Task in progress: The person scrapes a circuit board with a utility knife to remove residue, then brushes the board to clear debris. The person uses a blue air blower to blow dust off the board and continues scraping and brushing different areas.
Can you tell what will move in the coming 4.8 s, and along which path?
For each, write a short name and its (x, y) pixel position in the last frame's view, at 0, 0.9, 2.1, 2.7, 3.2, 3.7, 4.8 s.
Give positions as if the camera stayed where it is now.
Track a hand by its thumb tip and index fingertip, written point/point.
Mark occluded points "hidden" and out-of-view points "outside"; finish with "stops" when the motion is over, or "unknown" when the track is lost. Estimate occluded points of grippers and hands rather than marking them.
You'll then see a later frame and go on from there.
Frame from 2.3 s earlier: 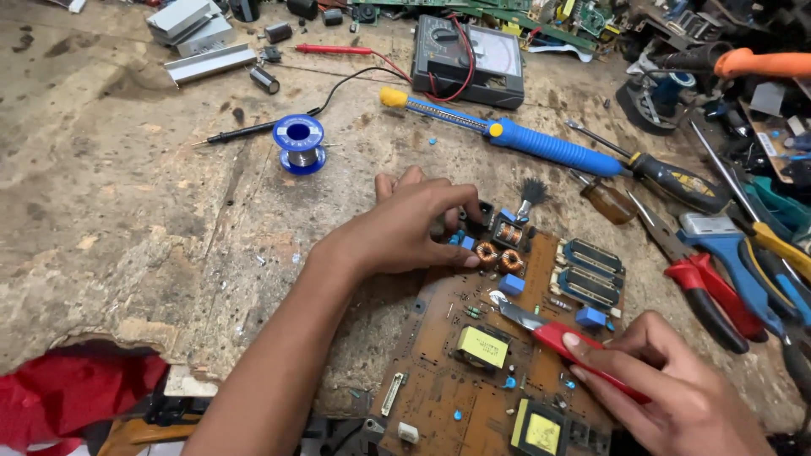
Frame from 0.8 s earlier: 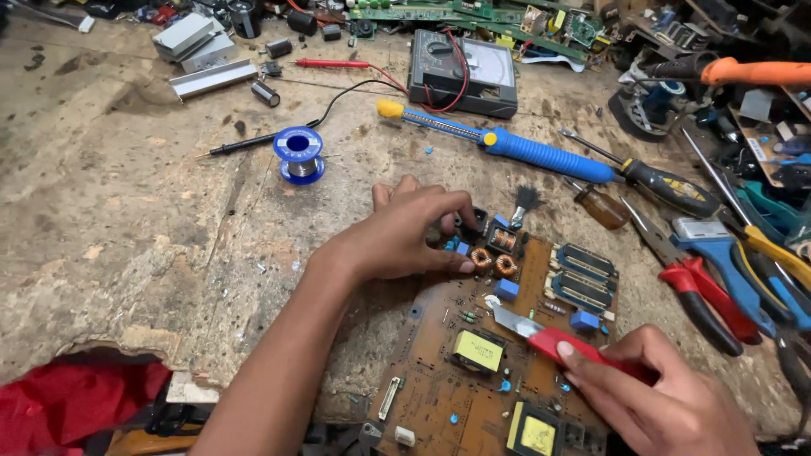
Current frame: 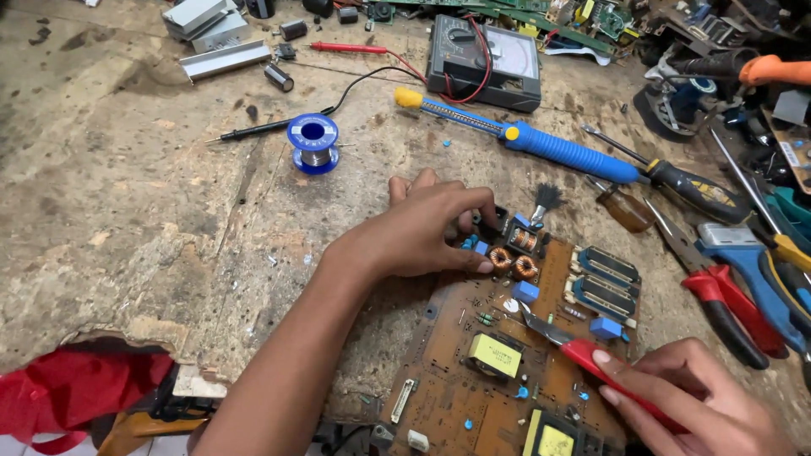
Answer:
red utility knife: (598, 358) (580, 360) (587, 353) (586, 350) (588, 350) (590, 357) (590, 366)
right hand: (608, 394)/(594, 350) (584, 388)/(576, 350) (590, 391)/(581, 349) (595, 390)/(579, 344) (599, 392)/(584, 354) (596, 391)/(586, 353) (599, 398)/(586, 363)

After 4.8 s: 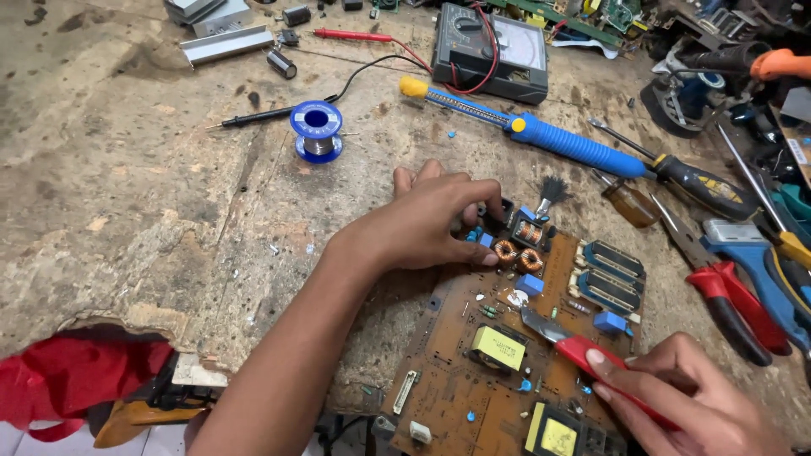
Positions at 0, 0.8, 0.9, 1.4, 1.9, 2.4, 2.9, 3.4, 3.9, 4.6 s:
right hand: (603, 389)/(591, 354) (597, 384)/(586, 345) (597, 380)/(591, 349) (616, 369)/(601, 339) (588, 376)/(588, 341) (581, 381)/(587, 341) (583, 377)/(585, 343) stops

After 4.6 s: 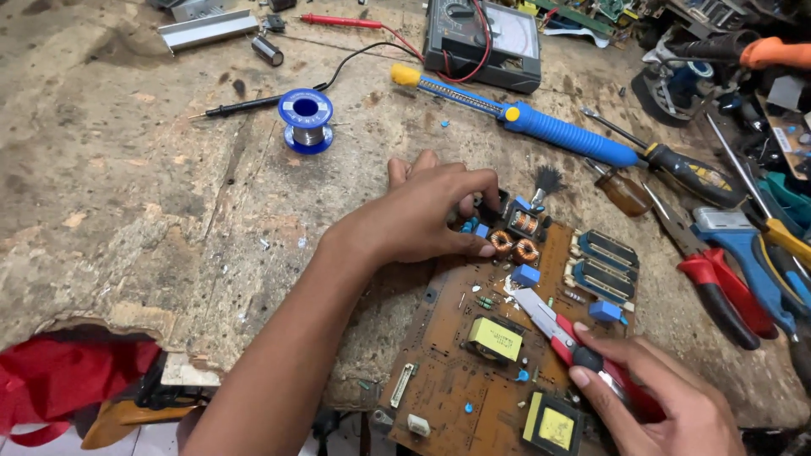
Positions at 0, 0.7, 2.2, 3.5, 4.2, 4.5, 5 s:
red utility knife: (587, 357) (579, 355) (583, 362) (588, 361) (580, 360) (578, 351) (652, 355)
right hand: (575, 372)/(579, 340) (572, 368)/(575, 335) (575, 372)/(578, 336) (573, 372)/(578, 338) (571, 372)/(573, 338) (570, 375)/(570, 342) (637, 377)/(667, 326)

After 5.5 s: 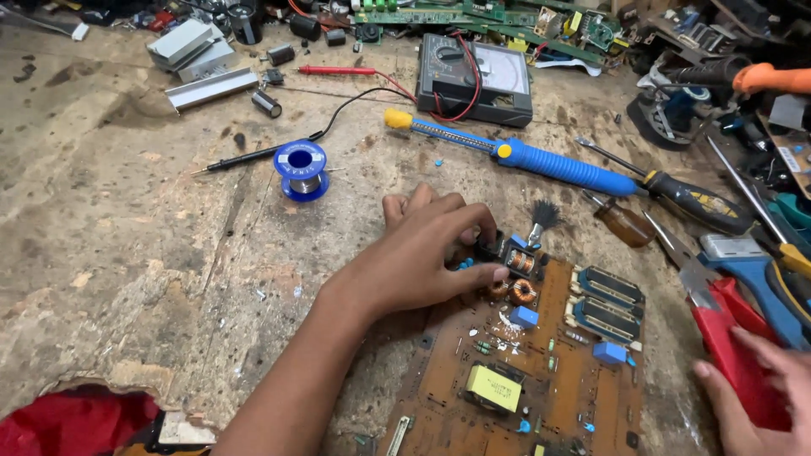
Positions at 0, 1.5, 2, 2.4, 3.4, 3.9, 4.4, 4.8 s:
small black brush: (537, 229) (651, 339) (583, 295) (536, 299) (521, 288) (507, 283) (472, 274) (529, 278)
left hand: (505, 278)/(485, 251) (490, 245)/(467, 224) (439, 154)/(421, 134) (436, 149)/(414, 132) (435, 146)/(415, 131) (431, 144)/(413, 129) (433, 144)/(415, 132) (440, 142)/(419, 133)
right hand: (695, 367)/(738, 331) (606, 359)/(598, 362) (559, 309)/(537, 317) (516, 318)/(508, 325) (489, 310)/(494, 315) (468, 308)/(475, 322) (453, 288)/(455, 284) (496, 295)/(516, 311)

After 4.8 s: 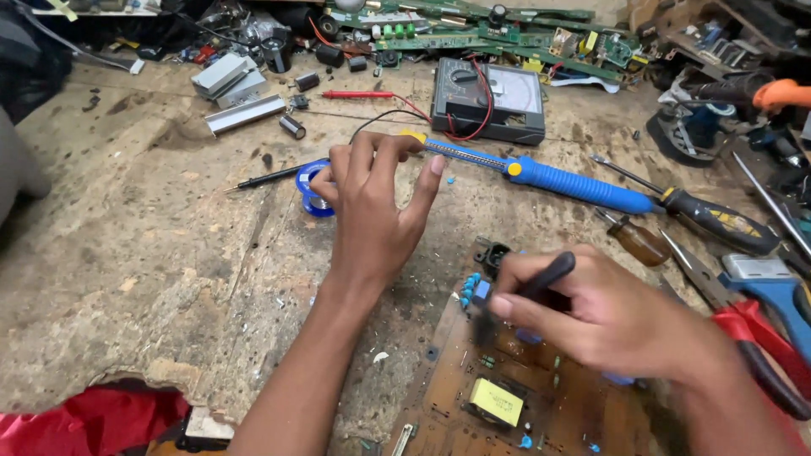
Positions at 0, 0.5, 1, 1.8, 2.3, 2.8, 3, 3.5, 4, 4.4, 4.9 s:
small black brush: (522, 294) (532, 300) (503, 299) (466, 335) (568, 309) (583, 310) (569, 325) (562, 300) (499, 334) (548, 309) (567, 301)
left hand: (438, 166)/(422, 156) (446, 168)/(430, 161) (442, 171)/(426, 164) (440, 171)/(425, 164) (445, 175)/(429, 167) stops
right hand: (489, 309)/(510, 325) (511, 307)/(520, 322) (472, 315)/(472, 323) (454, 333)/(434, 330) (542, 322)/(553, 344) (558, 332)/(568, 353) (544, 335)/(551, 354) (530, 318)/(537, 334) (481, 340)/(475, 343) (527, 313)/(550, 341) (551, 306)/(566, 333)

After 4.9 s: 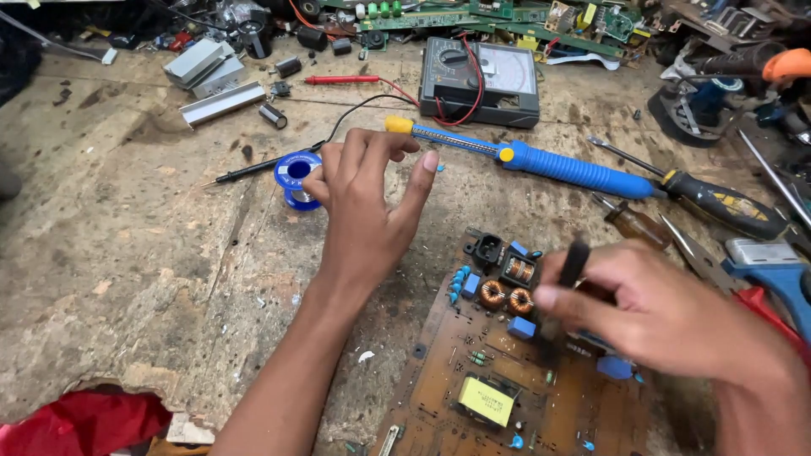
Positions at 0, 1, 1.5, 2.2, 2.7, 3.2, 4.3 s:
small black brush: (563, 291) (537, 295) (556, 314) (551, 287) (538, 283) (537, 318) (459, 325)
left hand: (431, 159)/(419, 154) (425, 158)/(415, 153) (492, 250)/(478, 228) (497, 324)/(511, 244) (475, 325)/(473, 249) (482, 326)/(476, 253) (468, 310)/(470, 254)
right hand: (545, 298)/(561, 325) (511, 302)/(531, 325) (526, 313)/(552, 342) (553, 266)/(532, 303) (542, 278)/(531, 296) (535, 315)/(537, 342) (473, 338)/(444, 335)

